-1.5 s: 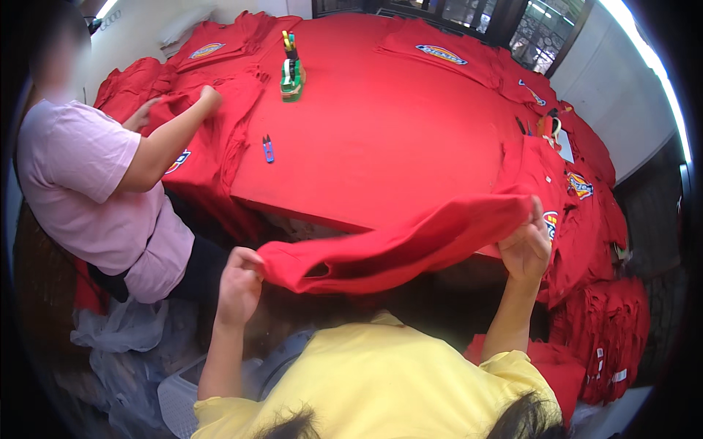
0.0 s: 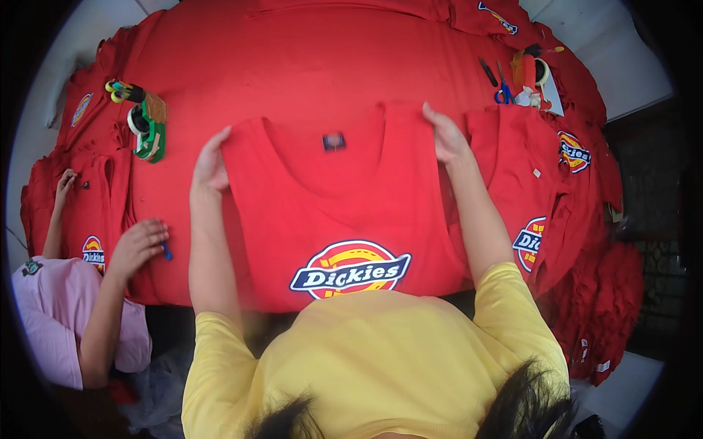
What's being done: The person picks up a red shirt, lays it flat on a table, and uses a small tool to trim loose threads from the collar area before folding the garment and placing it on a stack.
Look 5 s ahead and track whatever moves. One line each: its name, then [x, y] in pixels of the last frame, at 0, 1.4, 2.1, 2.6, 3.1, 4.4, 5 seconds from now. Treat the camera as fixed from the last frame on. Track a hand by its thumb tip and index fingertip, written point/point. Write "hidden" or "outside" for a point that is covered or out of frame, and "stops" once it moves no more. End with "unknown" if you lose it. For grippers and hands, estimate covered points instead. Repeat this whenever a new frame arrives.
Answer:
black thread snips: [489, 72] [489, 72] [489, 72] [489, 72] [489, 72] [477, 67] [379, 163]
left hand: [232, 133]/[249, 130] [220, 132]/[241, 125] [349, 288]/[356, 221] [359, 291]/[356, 221] [370, 267]/[363, 219] [347, 175]/[345, 171] [343, 161]/[338, 159]
right hand: [426, 104]/[404, 109] [446, 111]/[426, 109] [377, 282]/[342, 223] [372, 288]/[346, 220] [397, 242]/[356, 203] [480, 76]/[483, 72] [361, 177]/[364, 166]

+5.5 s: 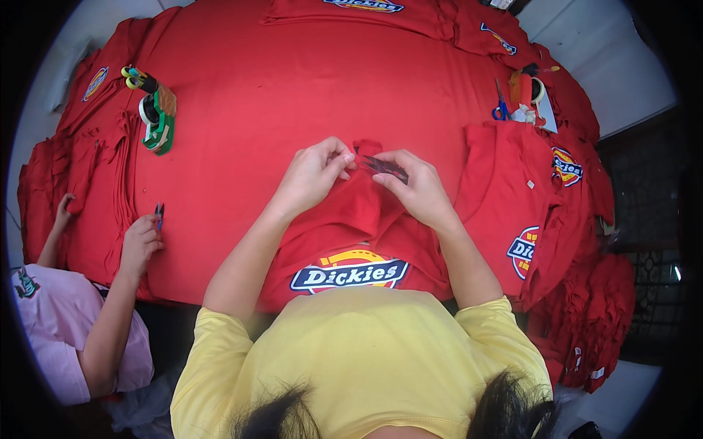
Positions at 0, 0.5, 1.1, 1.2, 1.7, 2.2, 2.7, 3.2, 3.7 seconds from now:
red Dickies tank top: [354, 236] [352, 239] [366, 230] [378, 226] [344, 234] [338, 204] [328, 217] [329, 219] [335, 217]
black thread snips: [384, 168] [379, 173] [424, 123] [457, 111] [457, 120] stops
left hand: [348, 155]/[346, 162] [349, 158]/[346, 164] [356, 182]/[347, 177] [374, 212]/[367, 198] [183, 149]/[191, 128] [243, 182]/[227, 176] [263, 205]/[256, 201] [276, 215]/[283, 201] [271, 213]/[267, 201]
right hand: [380, 176]/[383, 162] [377, 180]/[377, 167] [423, 132]/[425, 120] [453, 119]/[459, 108] [442, 136]/[441, 126] [433, 167]/[443, 157] [423, 198]/[427, 195] [315, 250]/[310, 224] [305, 255]/[300, 225]

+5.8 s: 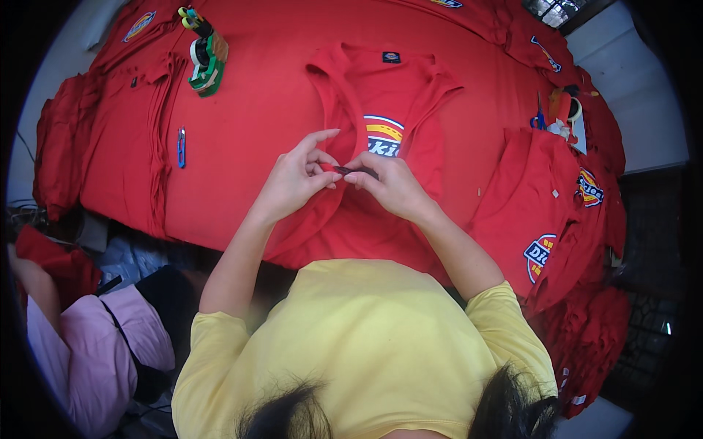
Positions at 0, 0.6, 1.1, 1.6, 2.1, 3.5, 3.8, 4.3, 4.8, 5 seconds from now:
red Dickies tank top: [373, 176] [367, 179] [370, 175] [370, 180] [372, 168] [363, 74] [358, 95] [361, 105] stops
black thread snips: [356, 171] hidden hidden [411, 176] [546, 129] [475, 151] [471, 192] [492, 187] [389, 168] [423, 219]
left hand: [336, 174]/[335, 133] [299, 149]/[304, 135] [392, 184]/[389, 172] [377, 178]/[371, 164] [199, 98]/[195, 97] [237, 151]/[236, 131] [210, 155]/[207, 140] [211, 158]/[210, 138] [214, 153]/[216, 141] [214, 154]/[215, 141]
right hand: [351, 177]/[351, 169] [422, 135]/[419, 125] [412, 175]/[408, 165] [409, 180]/[413, 174] [533, 115]/[532, 115] [472, 156]/[479, 144] [471, 193]/[478, 181] [481, 184]/[478, 181] [387, 168]/[393, 163] [415, 222]/[421, 220]

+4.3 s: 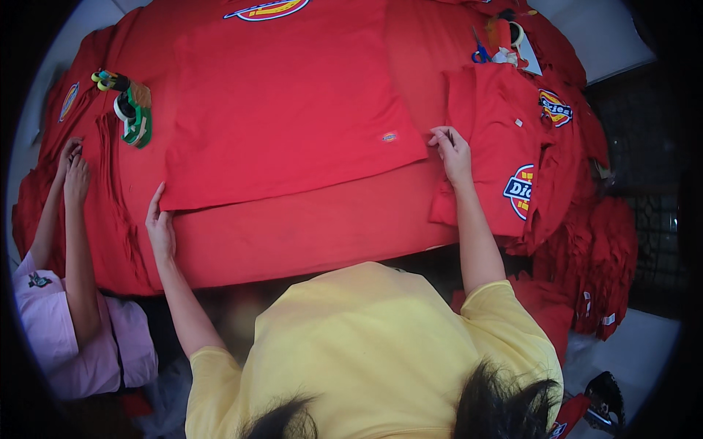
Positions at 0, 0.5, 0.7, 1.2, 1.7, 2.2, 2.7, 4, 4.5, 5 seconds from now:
red Dickies tank top: [288, 99] [283, 96] [283, 96] [280, 96] [287, 102] [311, 112] [312, 147] [307, 129] [301, 137] [298, 142]
black thread snips: [448, 136] [332, 151] [386, 191] [432, 141] [506, 60] [428, 188] [446, 223] [428, 107] [450, 134] [458, 189]
left hand: [167, 202]/[160, 183] [169, 196]/[167, 184] [169, 197]/[167, 184] [168, 186]/[170, 184] [72, 140]/[84, 113] [238, 224]/[222, 189] [224, 259]/[217, 248] [178, 155]/[179, 142] [184, 201]/[181, 190] [225, 260]/[208, 240]
right hand: [438, 135]/[434, 134] [333, 152]/[338, 145] [379, 197]/[385, 191] [420, 138]/[430, 143] [521, 50]/[514, 49] [424, 191]/[420, 179] [425, 236]/[431, 216] [422, 103]/[431, 103] [436, 137]/[450, 135] [435, 206]/[444, 184]

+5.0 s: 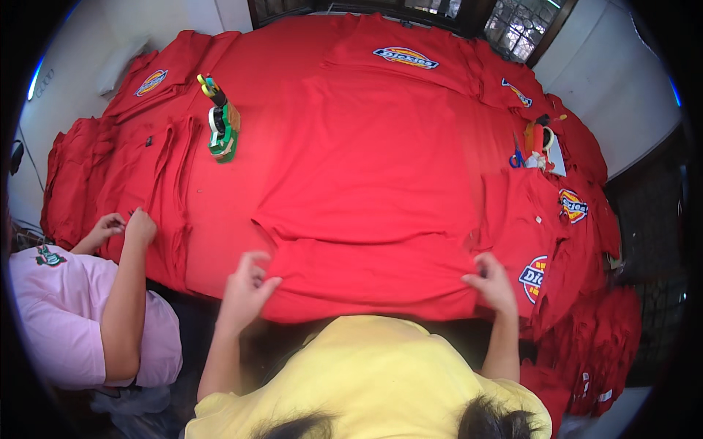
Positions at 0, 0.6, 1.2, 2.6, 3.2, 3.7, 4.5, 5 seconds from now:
red Dickies tank top: [368, 209] [369, 240] [369, 210] [361, 197] [346, 186] [351, 184] stops
black thread snips: [482, 270] [481, 259] [479, 250] [472, 243] [493, 224] [486, 203] [414, 208] [409, 203]
left hand: [279, 284]/[270, 263] [221, 208]/[242, 207] [258, 271]/[253, 268] [252, 225]/[241, 217] [216, 222]/[222, 214] [217, 204]/[218, 203] [292, 211]/[289, 200] [307, 204]/[307, 190]
right hand: [461, 282]/[471, 266] [551, 218]/[531, 216] [473, 251]/[477, 249] [462, 240]/[471, 241] [483, 223]/[477, 215] [473, 199]/[475, 200] [413, 206]/[413, 199] [405, 206]/[406, 194]

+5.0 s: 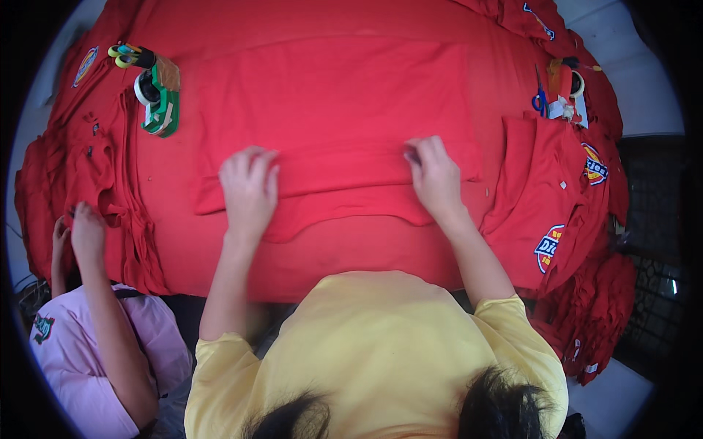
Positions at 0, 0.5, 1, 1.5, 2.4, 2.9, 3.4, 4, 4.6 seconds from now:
red Dickies tank top: [335, 126] [343, 126] [333, 123] [330, 116] [326, 127] [335, 127] [348, 40] [354, 121] [352, 160]
black thread snips: [414, 156] [453, 168] [507, 157] [502, 150] [504, 180] [551, 111] [590, 19] [494, 188] [503, 207]
left hand: [277, 169]/[275, 152] [252, 195]/[235, 164] [175, 195]/[179, 184] [189, 186]/[185, 181] [188, 231]/[193, 225] [204, 73]/[195, 75] outside/[121, 11] [212, 200]/[207, 197] [227, 255]/[211, 252]
right hand: [408, 158]/[410, 143] [450, 170]/[458, 146] [495, 151]/[490, 149] [481, 148]/[487, 147] [489, 188]/[488, 180] [461, 43]/[467, 52] [572, 2]/[575, 11] [483, 184]/[487, 187] [487, 216]/[496, 212]

